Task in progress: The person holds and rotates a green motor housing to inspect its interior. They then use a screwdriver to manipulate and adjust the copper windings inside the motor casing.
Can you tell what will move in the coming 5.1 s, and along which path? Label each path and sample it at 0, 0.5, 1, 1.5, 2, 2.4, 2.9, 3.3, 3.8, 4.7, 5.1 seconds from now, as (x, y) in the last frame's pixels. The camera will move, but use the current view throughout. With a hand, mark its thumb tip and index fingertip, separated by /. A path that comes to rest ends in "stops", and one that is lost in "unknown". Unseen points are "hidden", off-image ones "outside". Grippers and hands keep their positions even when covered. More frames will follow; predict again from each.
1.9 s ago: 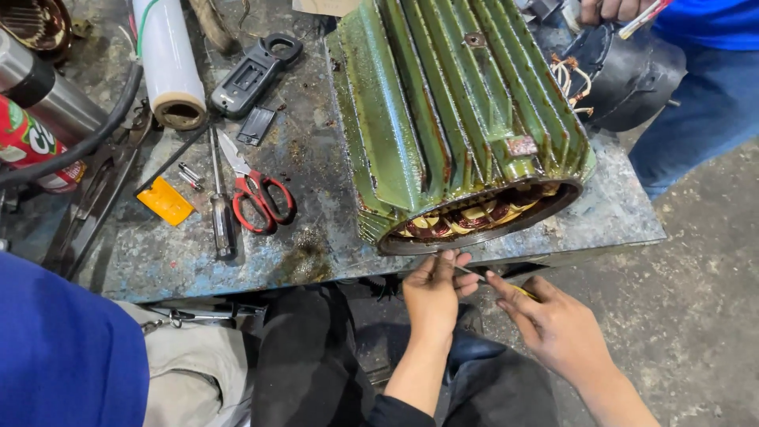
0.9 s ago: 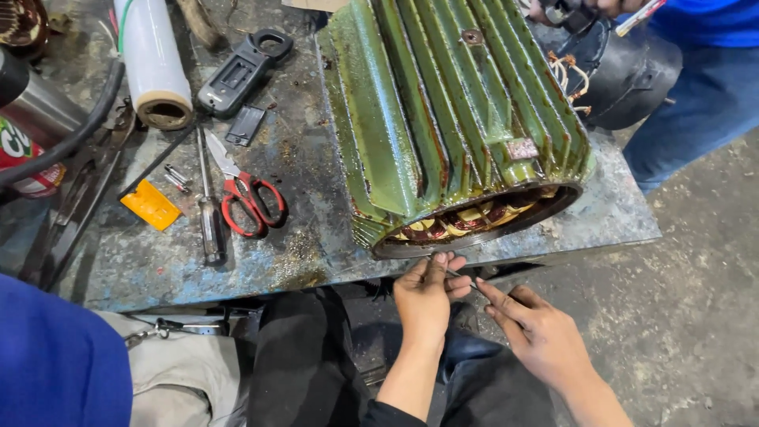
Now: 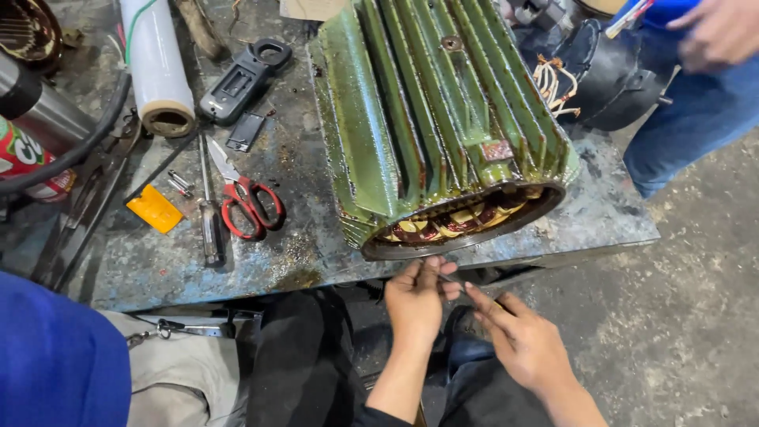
screwdriver with yellow and black handle: (479, 295) (479, 296) (468, 299) (458, 304) (464, 299) (459, 301) (451, 309) (452, 306) (446, 303) (443, 298) (435, 302)
left hand: (432, 259)/(444, 262) (427, 258)/(441, 261) (421, 260)/(436, 264) (409, 260)/(422, 266) (418, 262)/(430, 267) (414, 262)/(425, 267) (405, 263)/(419, 271) (411, 265)/(423, 274) (404, 262)/(417, 271) (400, 263)/(413, 272) (393, 263)/(406, 274)
right hand: (482, 319)/(468, 286) (481, 319)/(467, 286) (470, 321)/(458, 287) (457, 320)/(444, 288) (464, 322)/(452, 291) (457, 322)/(446, 290) (445, 322)/(437, 289) (449, 325)/(440, 293) (444, 325)/(436, 295) (441, 320)/(432, 292) (435, 323)/(425, 292)

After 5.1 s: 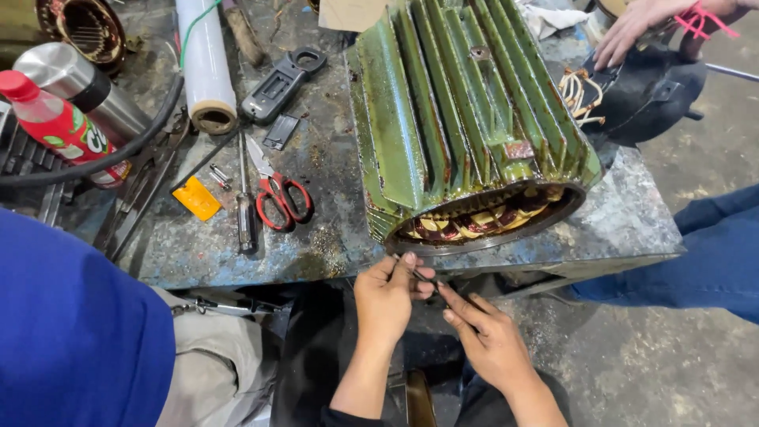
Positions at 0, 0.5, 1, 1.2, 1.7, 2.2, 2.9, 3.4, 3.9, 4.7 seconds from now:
screwdriver with yellow and black handle: (452, 297) (453, 303) (433, 325) (399, 310) (434, 302) (448, 292) (452, 286) (450, 287) (445, 298) (451, 286)
left hand: (413, 255)/(424, 267) (417, 263)/(425, 273) (310, 235)/(319, 224) (347, 248)/(357, 243) (401, 266)/(415, 264) (409, 258)/(422, 262) (408, 257)/(421, 263) (409, 260)/(418, 267) (417, 257)/(424, 263) (411, 255)/(423, 261)
right hand: (451, 317)/(442, 287) (453, 323)/(445, 292) (429, 333)/(424, 303) (400, 321)/(393, 288) (432, 317)/(425, 278) (451, 307)/(439, 275) (454, 295)/(439, 270) (455, 298)/(443, 278) (438, 299)/(435, 290) (450, 293)/(445, 279)

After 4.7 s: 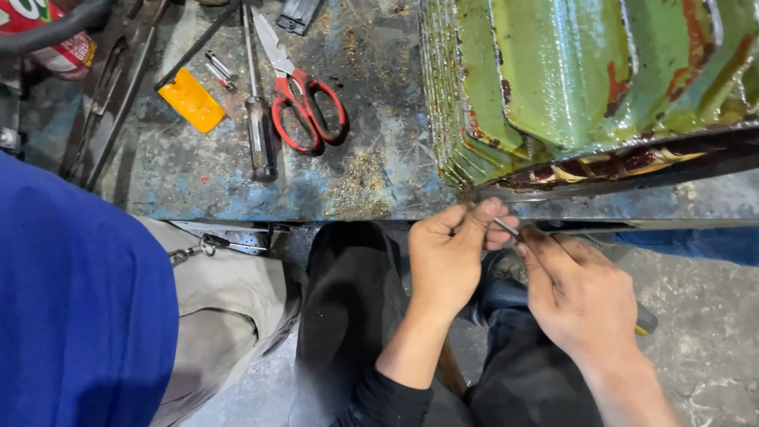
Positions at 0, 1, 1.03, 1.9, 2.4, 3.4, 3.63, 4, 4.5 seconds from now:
screwdriver with yellow and black handle: (540, 248) (534, 251) (536, 253) (523, 258) (520, 258) (528, 259) (522, 256) (514, 263) (506, 260)
left hand: (495, 204)/(505, 212) (498, 204)/(504, 217) (499, 204)/(505, 218) (496, 201)/(499, 221) (496, 202)/(497, 223) (497, 206)/(502, 222) (492, 204)/(498, 221) (484, 208)/(493, 222) (486, 211)/(493, 225)
right hand: (532, 254)/(525, 234) (513, 245)/(506, 238) (514, 245)/(508, 238) (500, 243)/(493, 234) (496, 244)/(490, 237) (502, 245)/(495, 236) (496, 241)/(490, 233) (497, 257)/(490, 241) (490, 255)/(482, 236)

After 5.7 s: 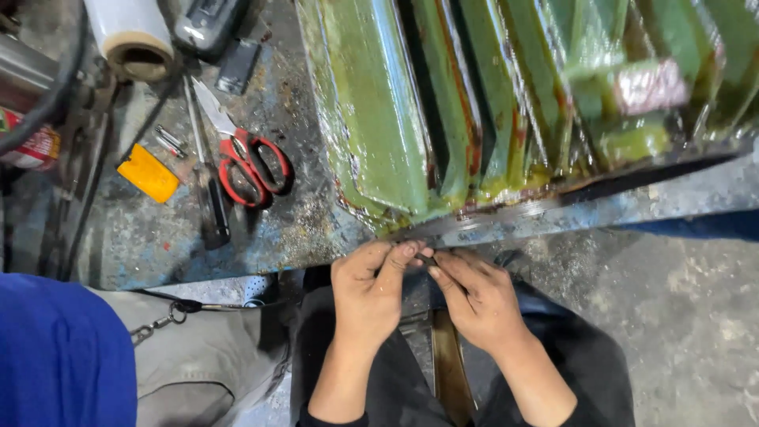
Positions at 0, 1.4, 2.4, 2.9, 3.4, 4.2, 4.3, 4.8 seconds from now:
screwdriver with yellow and black handle: (446, 273) (514, 306) (493, 297) (490, 304) (494, 293) (497, 289) (494, 291) (513, 294)
left hand: (411, 238)/(421, 252) (404, 248)/(439, 246) (422, 256)/(446, 243) (407, 257)/(446, 249) (415, 244)/(447, 243) (419, 249)/(459, 250) (417, 251)/(457, 244) (417, 250)/(453, 234)
right hand: (432, 265)/(427, 257) (487, 322)/(470, 283) (485, 305)/(482, 288) (475, 309)/(459, 276) (483, 305)/(477, 282) (497, 311)/(490, 285) (499, 322)/(487, 284) (492, 300)/(489, 278)

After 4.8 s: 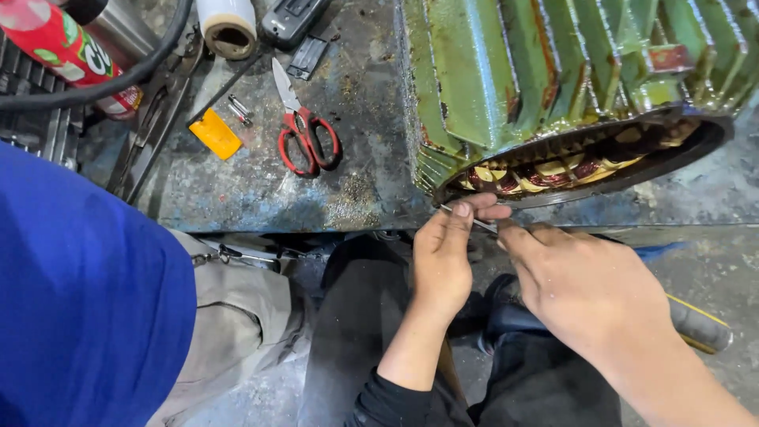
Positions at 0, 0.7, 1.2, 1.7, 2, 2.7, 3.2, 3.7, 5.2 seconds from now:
screwdriver with yellow and black handle: (540, 253) (532, 257) (525, 253) (516, 256) (520, 254) (529, 249) (497, 255) (495, 263) (482, 256)
left hand: (464, 206)/(493, 200) (469, 211)/(500, 204) (465, 207)/(495, 205) (459, 208)/(496, 206) (465, 208)/(497, 207) (468, 204)/(499, 200) (464, 205)/(497, 216) (469, 210)/(488, 217) (461, 210)/(476, 218)
right hand: (519, 260)/(516, 244) (525, 268)/(520, 248) (529, 268)/(520, 245) (524, 269)/(510, 245) (525, 271)/(514, 247) (533, 273)/(521, 251) (498, 265)/(492, 257) (485, 266)/(478, 262) (471, 257)/(459, 252)

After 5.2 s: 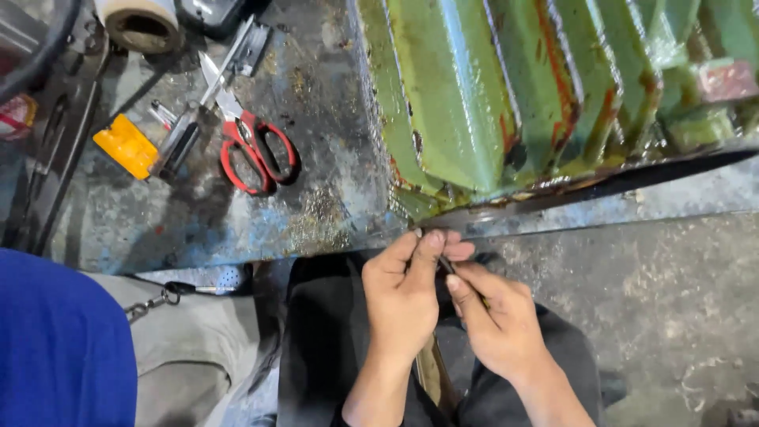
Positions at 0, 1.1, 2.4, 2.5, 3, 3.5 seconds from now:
screwdriver with yellow and black handle: (465, 285) (459, 288) (449, 291) (448, 290) (447, 293) (448, 297)
left hand: (439, 238)/(456, 244) (438, 238)/(453, 245) (432, 241)/(447, 251) (431, 241)/(446, 251) (430, 241)/(445, 251) (433, 249)/(445, 265)
right hand: (453, 284)/(439, 276) (448, 282)/(435, 273) (439, 286)/(427, 288) (439, 286)/(426, 284) (438, 286)/(424, 282) (440, 295)/(432, 301)

